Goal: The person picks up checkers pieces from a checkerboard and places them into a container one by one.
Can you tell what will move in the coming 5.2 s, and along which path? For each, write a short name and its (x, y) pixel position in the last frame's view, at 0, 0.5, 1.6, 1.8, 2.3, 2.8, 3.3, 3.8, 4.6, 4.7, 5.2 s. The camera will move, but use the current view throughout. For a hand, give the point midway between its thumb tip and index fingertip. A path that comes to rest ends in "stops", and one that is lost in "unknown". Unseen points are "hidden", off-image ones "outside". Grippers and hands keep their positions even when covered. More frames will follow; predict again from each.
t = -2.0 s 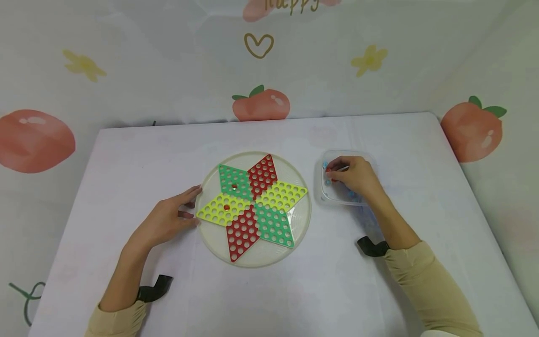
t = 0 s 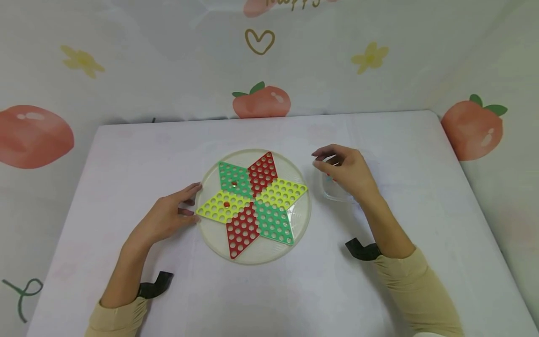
red checkers marble: (234, 183) (234, 183) (234, 183) (234, 183) (234, 183) (234, 183) (234, 183) (235, 181) (243, 175) (245, 174) (256, 165)
right hand: (312, 160) (287, 169) (252, 175) (246, 174) (237, 178) (231, 185) (230, 187) (231, 185) (239, 179) (241, 177) (255, 167)

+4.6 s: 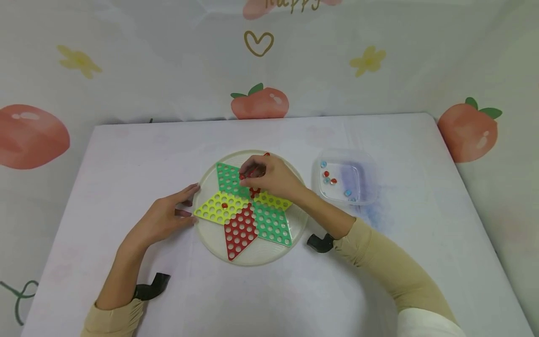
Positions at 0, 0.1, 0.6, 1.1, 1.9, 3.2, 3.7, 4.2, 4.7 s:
red checkers marble: (242, 176) (243, 175) (255, 167) (272, 159) (318, 157) (328, 168) (325, 171) (325, 172) (321, 173)
right hand: (238, 180) (239, 179) (253, 169) (273, 162) (319, 158) (330, 166) stops

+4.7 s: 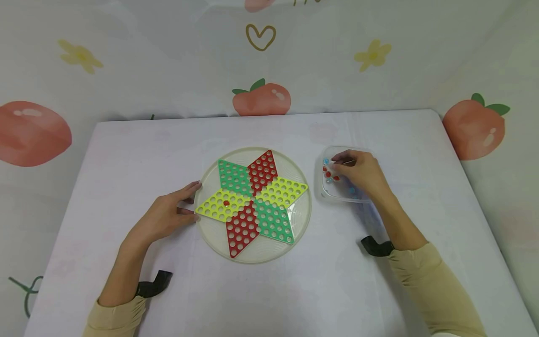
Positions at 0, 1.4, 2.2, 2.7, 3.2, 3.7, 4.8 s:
right hand: (332, 164) (301, 165) (264, 179) (244, 189) (228, 199) (222, 202) (221, 206)

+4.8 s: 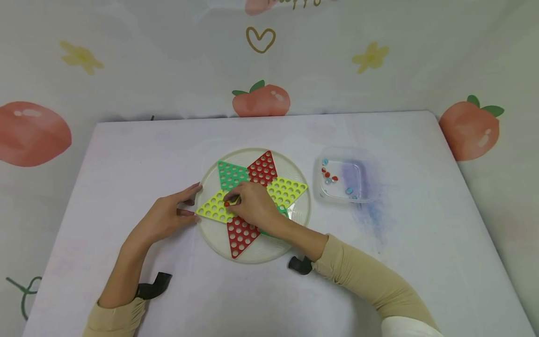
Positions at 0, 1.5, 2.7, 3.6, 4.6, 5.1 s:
red checkers marble: (227, 203) (238, 190) (275, 167) (323, 161) (336, 163) (331, 166)
right hand: (222, 207) (233, 193) (272, 169) (321, 163) (334, 165) (329, 169)

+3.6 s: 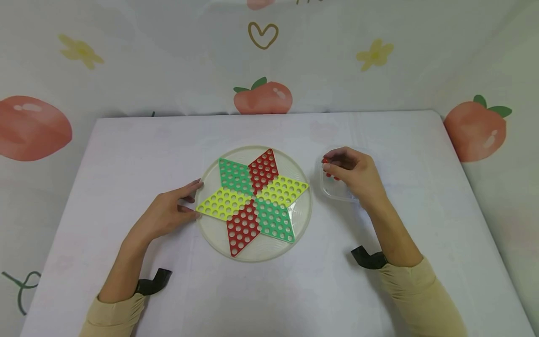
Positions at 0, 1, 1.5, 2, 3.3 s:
red checkers marble: (325, 160) (338, 163) (333, 165) (331, 166) (332, 173)
right hand: (323, 162) (336, 164) (331, 168) (328, 168) (338, 168)

